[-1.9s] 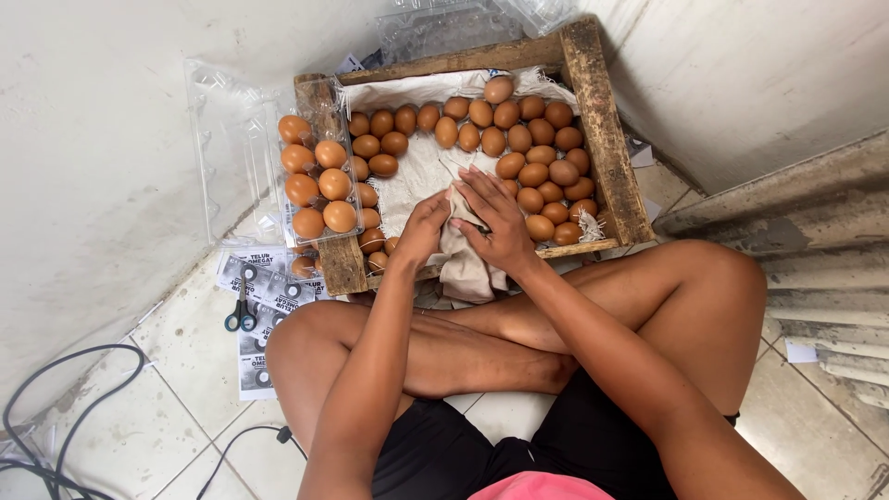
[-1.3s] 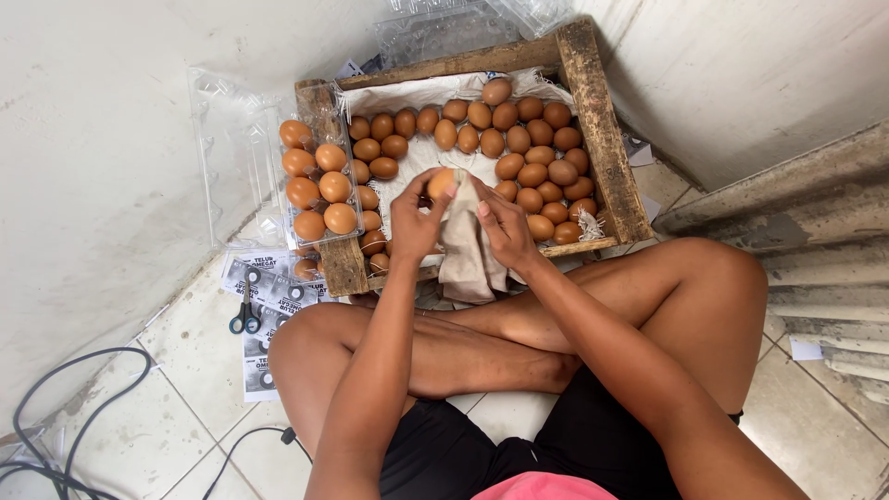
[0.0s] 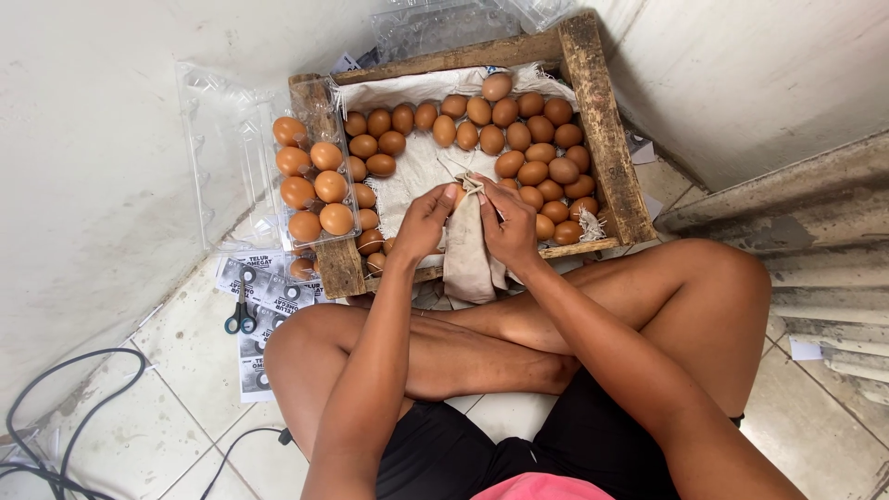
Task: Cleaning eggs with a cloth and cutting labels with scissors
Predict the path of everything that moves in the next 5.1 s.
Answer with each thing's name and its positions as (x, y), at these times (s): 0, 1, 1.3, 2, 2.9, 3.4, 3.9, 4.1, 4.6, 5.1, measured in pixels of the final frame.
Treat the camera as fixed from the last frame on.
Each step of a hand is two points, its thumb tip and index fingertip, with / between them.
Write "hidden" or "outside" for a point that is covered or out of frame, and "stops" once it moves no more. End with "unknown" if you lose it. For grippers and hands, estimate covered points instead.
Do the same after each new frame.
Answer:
brown egg: (457, 197) (454, 201) (454, 186) (457, 206) (456, 205) (455, 194) (454, 179) (460, 185) hidden hidden
left hand: (453, 188)/(469, 187) (451, 182)/(463, 193) (448, 183)/(456, 166) (460, 203)/(474, 201) (455, 202)/(466, 195) (446, 189)/(461, 179) (445, 180)/(441, 161) (463, 188)/(462, 166) (452, 190)/(466, 182) (458, 189)/(462, 182)
right hand: (481, 197)/(473, 177) (448, 224)/(457, 176) (459, 210)/(469, 171) (445, 226)/(458, 184) (460, 224)/(466, 191) (463, 217)/(469, 187) (463, 207)/(473, 178) (477, 209)/(474, 163) (475, 201)/(469, 170) (485, 188)/(480, 173)

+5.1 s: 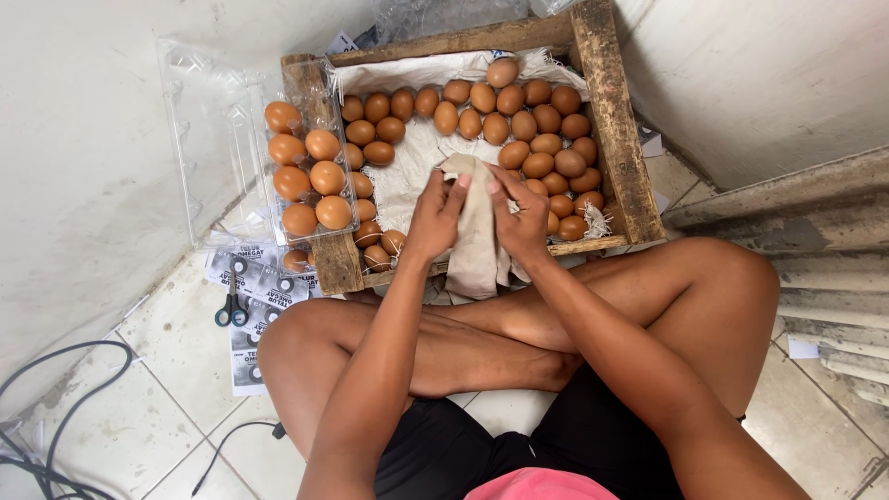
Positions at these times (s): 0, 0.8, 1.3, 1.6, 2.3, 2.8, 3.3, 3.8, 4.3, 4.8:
beige cleaning cloth: (475, 231) (472, 248) (468, 248) (475, 254) (479, 245) (479, 246) (477, 247) (477, 262) stops
brown egg: hidden hidden hidden (467, 180) (315, 92) (318, 107) stops
left hand: (461, 182)/(465, 174) (461, 178)/(467, 165) (456, 178)/(462, 158) (480, 199)/(464, 154) (295, 109)/(319, 77) (315, 122)/(315, 101) (300, 122)/(321, 103) (370, 76)/(391, 32) (468, 138)/(478, 118) (472, 147)/(472, 129)
right hand: (491, 182)/(485, 166) (476, 204)/(467, 171) (468, 207)/(462, 166) (489, 201)/(487, 156) (483, 191)/(477, 170) (482, 188)/(470, 180) (480, 188)/(469, 181) (462, 203)/(454, 200) (458, 222)/(457, 227) (462, 223)/(454, 217)

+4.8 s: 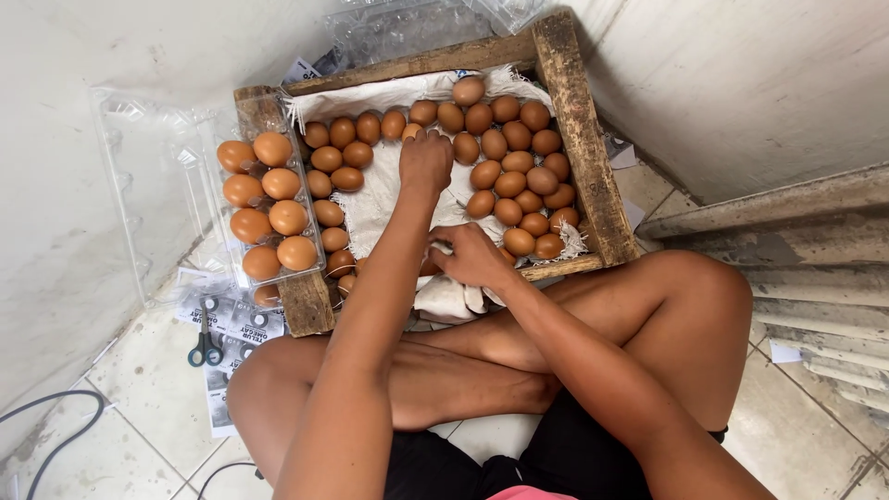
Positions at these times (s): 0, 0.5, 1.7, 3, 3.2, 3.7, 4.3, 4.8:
brown egg: (438, 142) (407, 262) (408, 244) (418, 262) (413, 262) (402, 261) (421, 257) (416, 255)
left hand: (442, 166)/(441, 148) (424, 260)/(410, 223) (415, 224)/(415, 199) (422, 227)/(439, 213) (408, 223)/(436, 216) (392, 218)/(427, 207) (427, 231)/(444, 215) (436, 250)/(429, 201)
right hand: (430, 253)/(422, 247) (459, 219)/(447, 229) (442, 239)/(430, 216) (444, 234)/(435, 219) (434, 242)/(426, 226) (418, 260)/(408, 248) (446, 236)/(435, 219) (449, 236)/(438, 216)

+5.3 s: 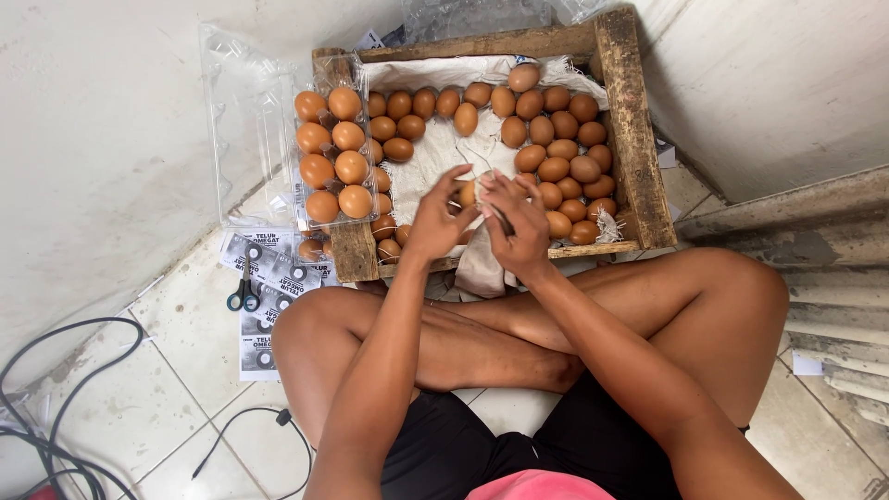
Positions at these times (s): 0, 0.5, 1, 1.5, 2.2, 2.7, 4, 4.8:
left hand: (480, 209)/(470, 163) (490, 216)/(478, 181) (480, 201)/(472, 176) (475, 198)/(466, 173) (473, 199)/(480, 175) (472, 203)/(488, 186) (489, 212)/(481, 177) (476, 201)/(479, 175)
right hand: (484, 205)/(481, 194) (505, 196)/(500, 178) (485, 209)/(478, 189) (501, 198)/(494, 173) (509, 196)/(501, 180) (489, 207)/(482, 185) (508, 190)/(499, 180) (506, 191)/(499, 174)

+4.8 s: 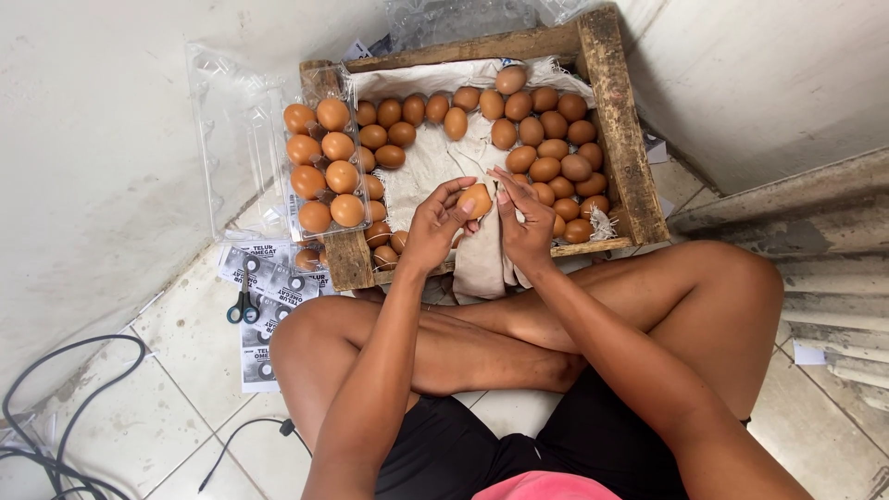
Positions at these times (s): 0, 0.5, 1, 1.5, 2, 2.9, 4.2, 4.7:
brown egg: (474, 201) (470, 197) (462, 184) (472, 196) (469, 199) (468, 194) (459, 200) (464, 188)
left hand: (471, 203)/(473, 177) (455, 191)/(464, 179) (457, 190)/(456, 168) (480, 208)/(477, 167) (470, 205)/(462, 176) (478, 208)/(471, 165) (456, 197)/(453, 174) (464, 191)/(466, 160)
right hand: (499, 192)/(492, 175) (496, 197)/(490, 179) (478, 212)/(474, 195) (492, 200)/(483, 184) (501, 200)/(488, 180) (488, 202)/(479, 185) (488, 209)/(485, 195) (492, 204)/(484, 183)

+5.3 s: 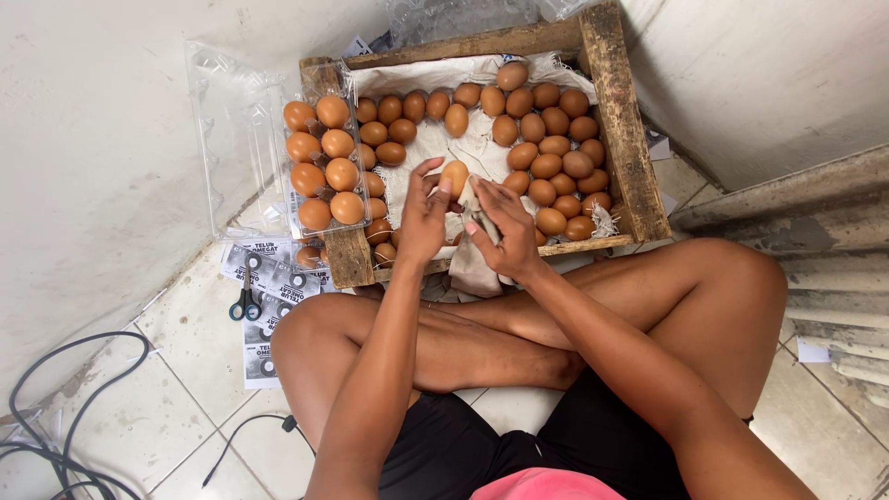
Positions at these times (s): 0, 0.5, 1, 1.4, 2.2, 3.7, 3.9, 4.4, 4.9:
brown egg: (453, 179) (457, 181) (459, 206) (455, 207) (460, 198) (347, 94) (261, 17) (290, 69) (298, 85)
left hand: (443, 184)/(438, 157) (438, 181)/(444, 161) (444, 186)/(474, 199) (438, 177)/(474, 199) (475, 209)/(467, 176) (355, 112)/(332, 75) (286, 26)/(254, 5) (293, 82)/(274, 71) (295, 87)/(275, 69)
right hand: (467, 222)/(474, 180) (457, 223)/(473, 173) (478, 206)/(472, 189) (468, 218)/(451, 206) (486, 196)/(475, 179) (485, 187)/(485, 207) (480, 193)/(473, 205) stops

